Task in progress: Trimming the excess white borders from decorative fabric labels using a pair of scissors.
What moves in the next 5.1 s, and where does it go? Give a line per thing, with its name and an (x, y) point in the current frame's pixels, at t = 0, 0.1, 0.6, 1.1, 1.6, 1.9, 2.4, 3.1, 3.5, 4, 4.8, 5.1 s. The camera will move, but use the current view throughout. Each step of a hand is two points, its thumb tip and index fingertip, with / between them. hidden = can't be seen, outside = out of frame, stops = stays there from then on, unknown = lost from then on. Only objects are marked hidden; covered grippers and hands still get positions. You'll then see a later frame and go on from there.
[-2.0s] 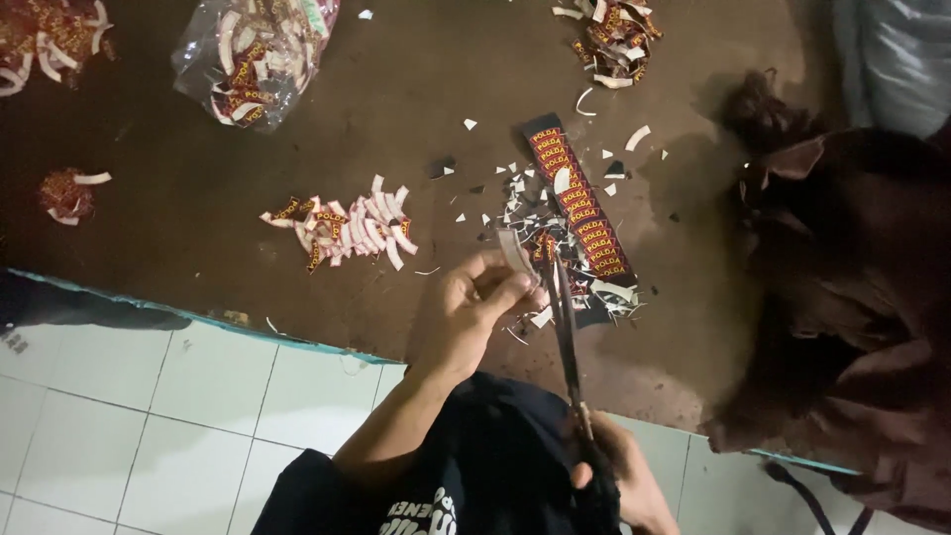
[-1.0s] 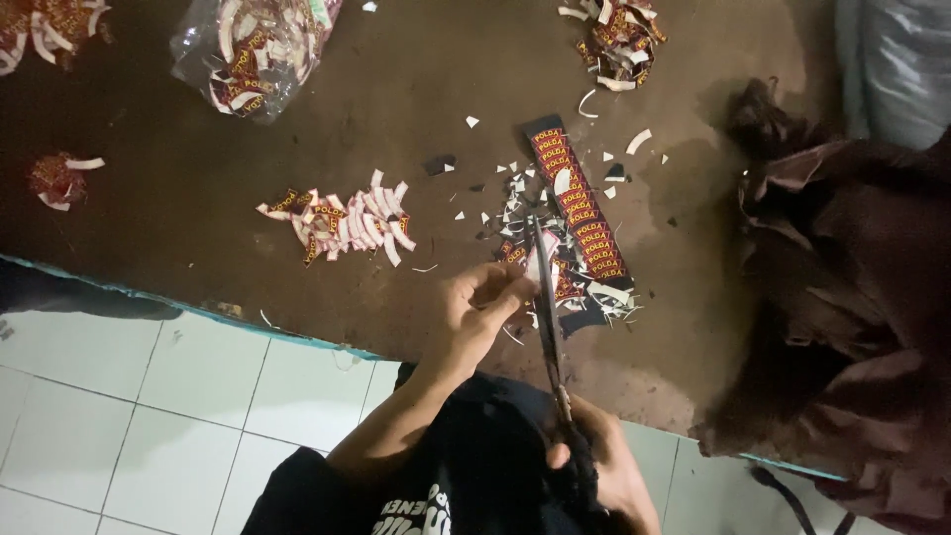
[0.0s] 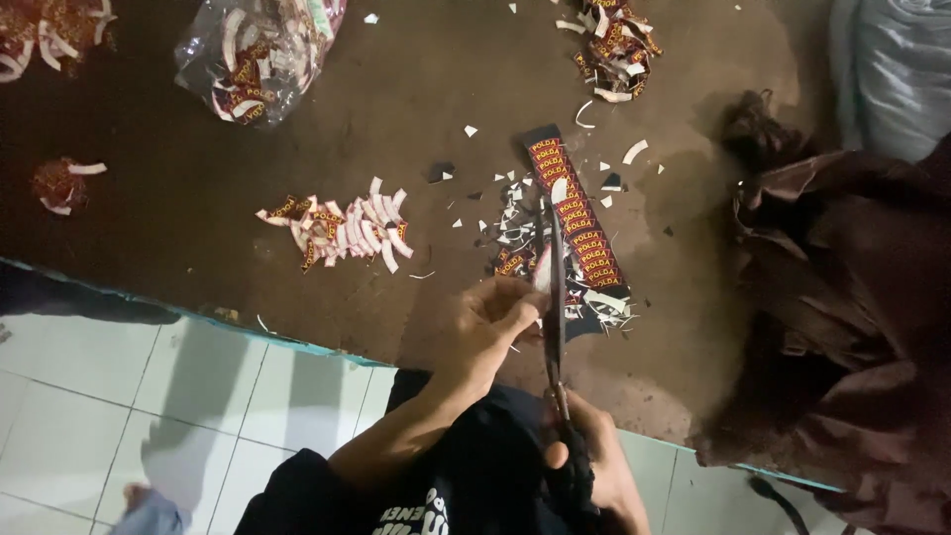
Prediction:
large black-handled scissors: (557, 379) (558, 377) (567, 377) (577, 387) (573, 391) (575, 388) (616, 375) (602, 404) (595, 394) (570, 393) (550, 401) (550, 402)
curved white-backed fabric label: (544, 272) (548, 272) (553, 283) (562, 307) (560, 315) (559, 315) (474, 248) hidden hidden hidden hidden hidden
curved white-backed fabric label: hidden hidden hidden hidden hidden hidden hidden (515, 259) (518, 252) (517, 269) (516, 320) (513, 322)
left hand: (541, 300)/(540, 298) (543, 304)/(546, 301) (552, 318)/(562, 315) (555, 308)/(564, 299) (551, 310)/(564, 307) (553, 315)/(566, 310) (484, 269)/(477, 239) (515, 268)/(510, 259) (519, 256)/(520, 255) (519, 279)/(507, 245) (522, 314)/(525, 320) (522, 313)/(528, 315)
right hand: (560, 447)/(557, 438) (557, 446)/(553, 437) (547, 438)/(560, 435) (566, 458)/(575, 448) (554, 455)/(575, 450) (550, 443)/(574, 444) (590, 404)/(590, 422) (578, 432)/(576, 444) (564, 431)/(560, 422) (559, 431)/(559, 441) (549, 444)/(549, 448) (547, 442)/(556, 451)

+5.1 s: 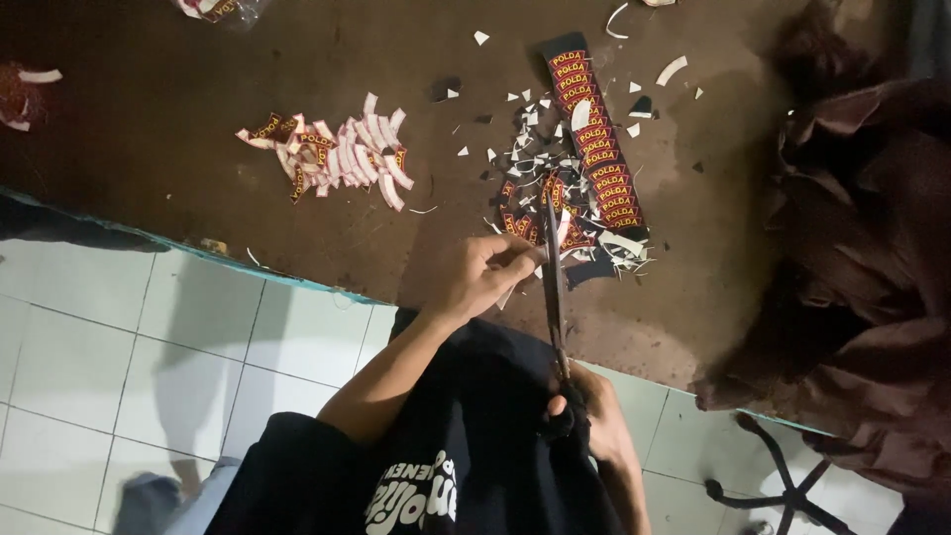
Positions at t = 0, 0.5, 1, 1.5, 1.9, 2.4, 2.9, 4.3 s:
large black-handled scissors: (560, 354) (561, 353) (584, 341) (557, 351) (557, 352) (556, 353) (563, 342) (557, 349)
curved white-backed fabric label: (525, 267) (521, 273) (521, 230) (515, 236) (516, 237) (515, 240) (505, 229) (539, 228)
left hand: (536, 259)/(541, 260) (539, 260)/(548, 257) (530, 246)/(522, 243) (528, 251)/(525, 240) (528, 253)/(524, 238) (529, 255)/(525, 240) (519, 239)/(524, 230) (532, 245)/(514, 233)
right hand: (556, 397)/(563, 402) (551, 391)/(564, 404) (565, 385)/(574, 401) (553, 402)/(554, 402) (550, 398)/(555, 401) (545, 392)/(552, 400) (548, 379)/(539, 394) (557, 398)/(554, 400)

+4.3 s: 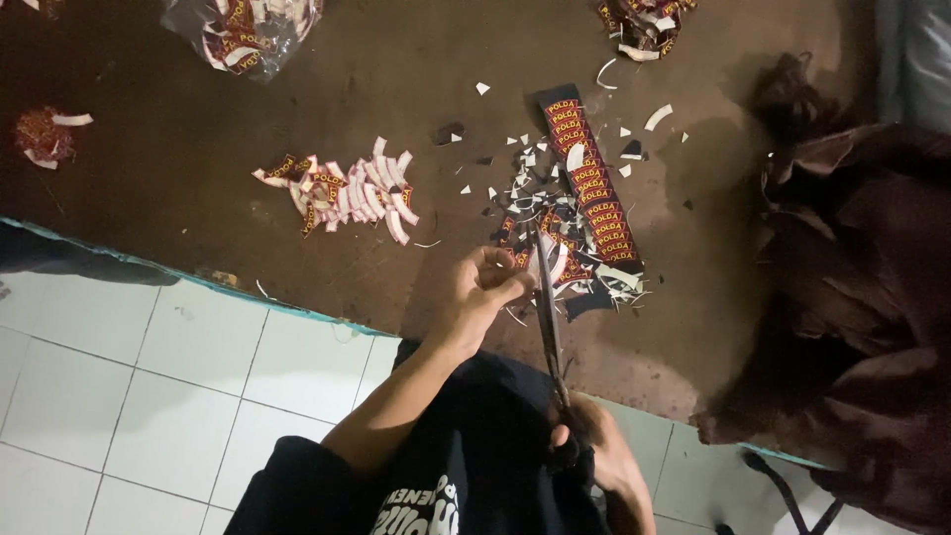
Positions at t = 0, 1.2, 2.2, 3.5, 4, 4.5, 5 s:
large black-handled scissors: (557, 379) (559, 370) (571, 372) (627, 366) (611, 379) (600, 379) (598, 378)
curved white-backed fabric label: (538, 262) (551, 264) (568, 294) (430, 197) stops
curved white-backed fabric label: (560, 262) (560, 262) (560, 262) (560, 262) (572, 258) (601, 245) (608, 245)
left hand: (531, 278)/(514, 266) (546, 286)/(515, 285) (562, 280)/(570, 276) (425, 222)/(407, 188) (563, 269)/(556, 267) (569, 253)/(561, 244) (582, 262)/(577, 256)
right hand: (558, 427)/(555, 430) (541, 402)/(545, 410) (556, 412)/(563, 422) (598, 385)/(592, 403) (589, 399)/(581, 416) (586, 402)/(561, 403) (594, 413)/(585, 424)

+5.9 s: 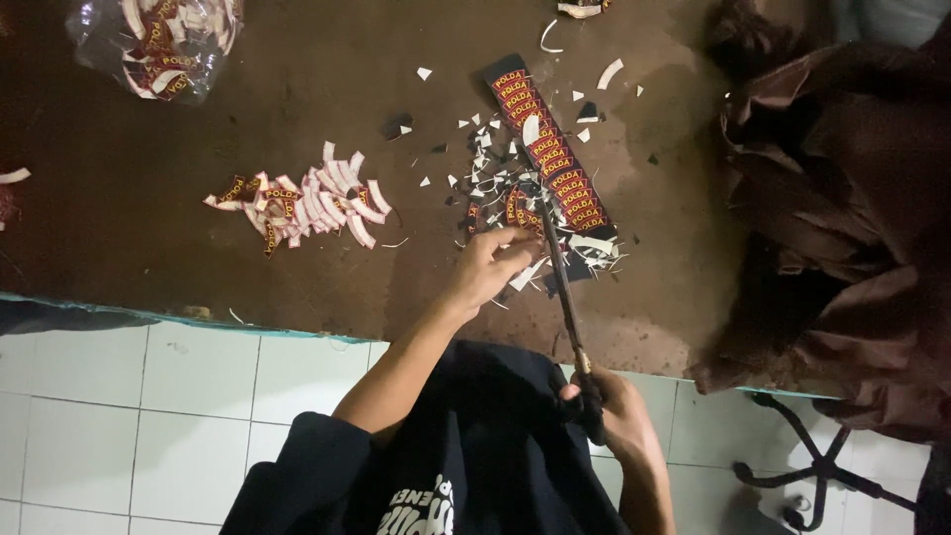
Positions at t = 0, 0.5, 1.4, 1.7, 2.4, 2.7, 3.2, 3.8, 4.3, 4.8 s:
large black-handled scissors: (578, 349) (569, 358) (573, 354) (575, 354) (571, 349) (585, 341) (568, 367) (563, 361) (566, 359) (574, 354)
curved white-backed fabric label: (528, 256) (520, 265) (515, 279) (516, 280) (514, 282) (530, 263) (511, 245) (506, 255) (507, 252) (493, 238)
left hand: (535, 251)/(543, 242) (530, 254)/(534, 248) (533, 260)/(540, 257) (535, 261)/(544, 258) (537, 267)/(546, 261) (534, 268)/(542, 241) (530, 257)/(527, 243) (534, 262)/(526, 250) (534, 262)/(529, 250) (513, 251)/(503, 222)
right hand: (565, 382)/(576, 404) (569, 407)/(568, 408) (563, 394)/(574, 407) (564, 391)/(575, 405) (557, 385)/(567, 400) (565, 374)/(571, 390) (578, 430)/(562, 420) (563, 413)/(570, 412) (555, 400)/(568, 409) (557, 389)/(565, 406)

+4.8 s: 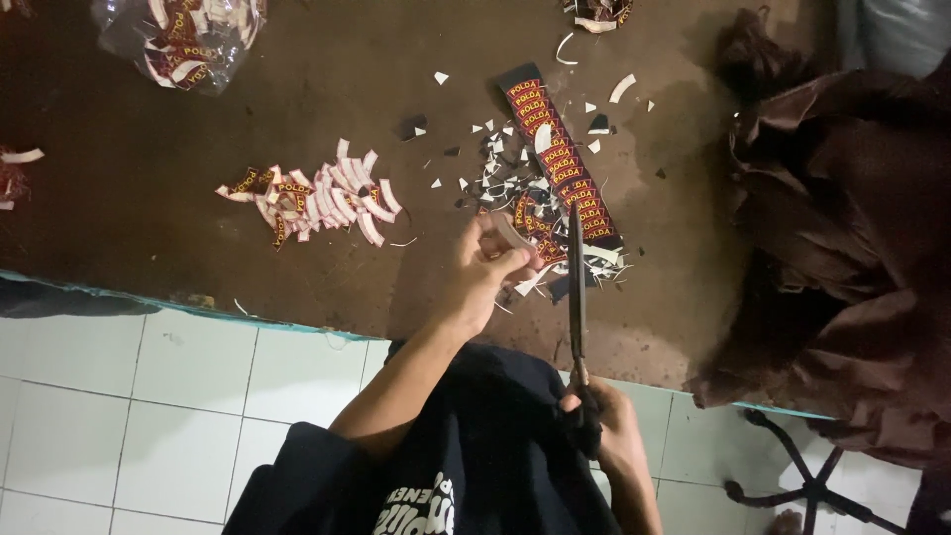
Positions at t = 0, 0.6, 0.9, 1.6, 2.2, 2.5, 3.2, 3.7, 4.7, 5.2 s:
large black-handled scissors: (580, 360) (567, 377) (568, 372) (569, 368) (569, 361) stops
curved white-backed fabric label: (514, 238) (529, 233) (533, 240) (535, 245) (547, 259) (548, 258) (551, 282) (555, 281) (563, 291) (565, 293)
left hand: (526, 254)/(516, 226) (528, 259)/(527, 248) (532, 267)/(533, 253) (529, 271)/(532, 255) (542, 283)/(545, 266) (549, 284)/(550, 274) (548, 277)/(554, 269) (551, 276)/(560, 273) stops
right hand: (562, 393)/(569, 411) (571, 425)/(565, 425) (566, 417)/(569, 423) (558, 411)/(571, 420) (565, 408)/(574, 407) (560, 400)/(570, 406) (563, 413)/(572, 410) (560, 407)/(571, 408) (571, 418)/(567, 407) (562, 402)/(571, 399)

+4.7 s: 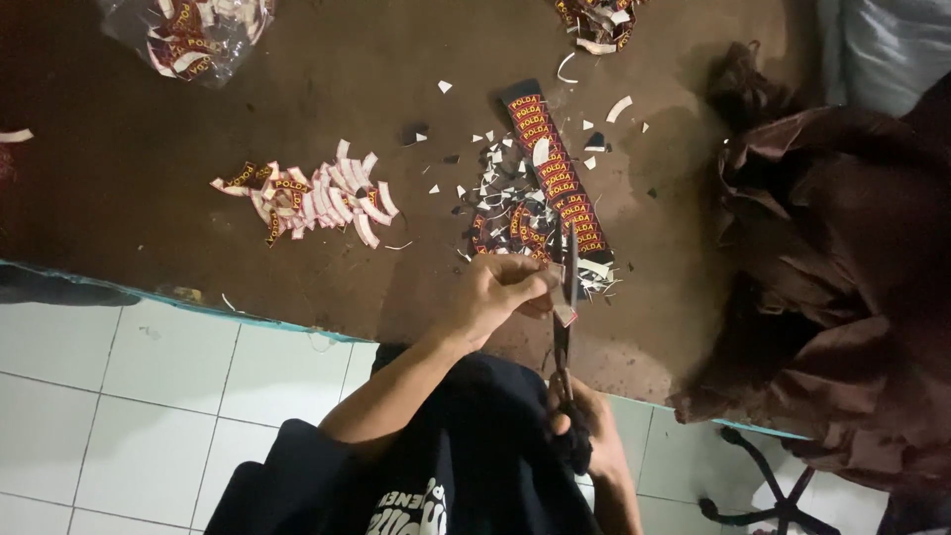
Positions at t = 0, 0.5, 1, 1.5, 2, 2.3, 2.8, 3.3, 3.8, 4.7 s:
large black-handled scissors: (563, 372) (568, 366) (571, 356) (611, 351) (598, 360) (591, 364) (564, 364) (559, 364) (553, 367) (559, 374)
curved white-backed fabric label: (560, 299) (562, 301) (566, 300) (424, 223) (409, 234) stops
curved white-backed fabric label: (478, 230) (478, 230) (478, 230) (478, 230) (476, 224) (486, 221) (500, 224) (504, 225) (516, 250) (519, 261)
left hand: (551, 281)/(559, 279) (551, 288)/(559, 280) (557, 278)/(568, 274) (429, 230)/(425, 206) (480, 230)/(468, 220) (489, 211)/(484, 216) (485, 209)/(519, 222) (512, 240)/(517, 228) (511, 250)/(512, 232) (527, 260)/(532, 250)
right hand: (564, 425)/(557, 414) (554, 409)/(561, 406) (549, 381)/(557, 396) (589, 367)/(580, 390) (572, 383)/(564, 403) (561, 398)/(553, 391) (546, 396)/(548, 413) (542, 403)/(544, 414) (540, 404)/(539, 417) (551, 413)/(555, 423)

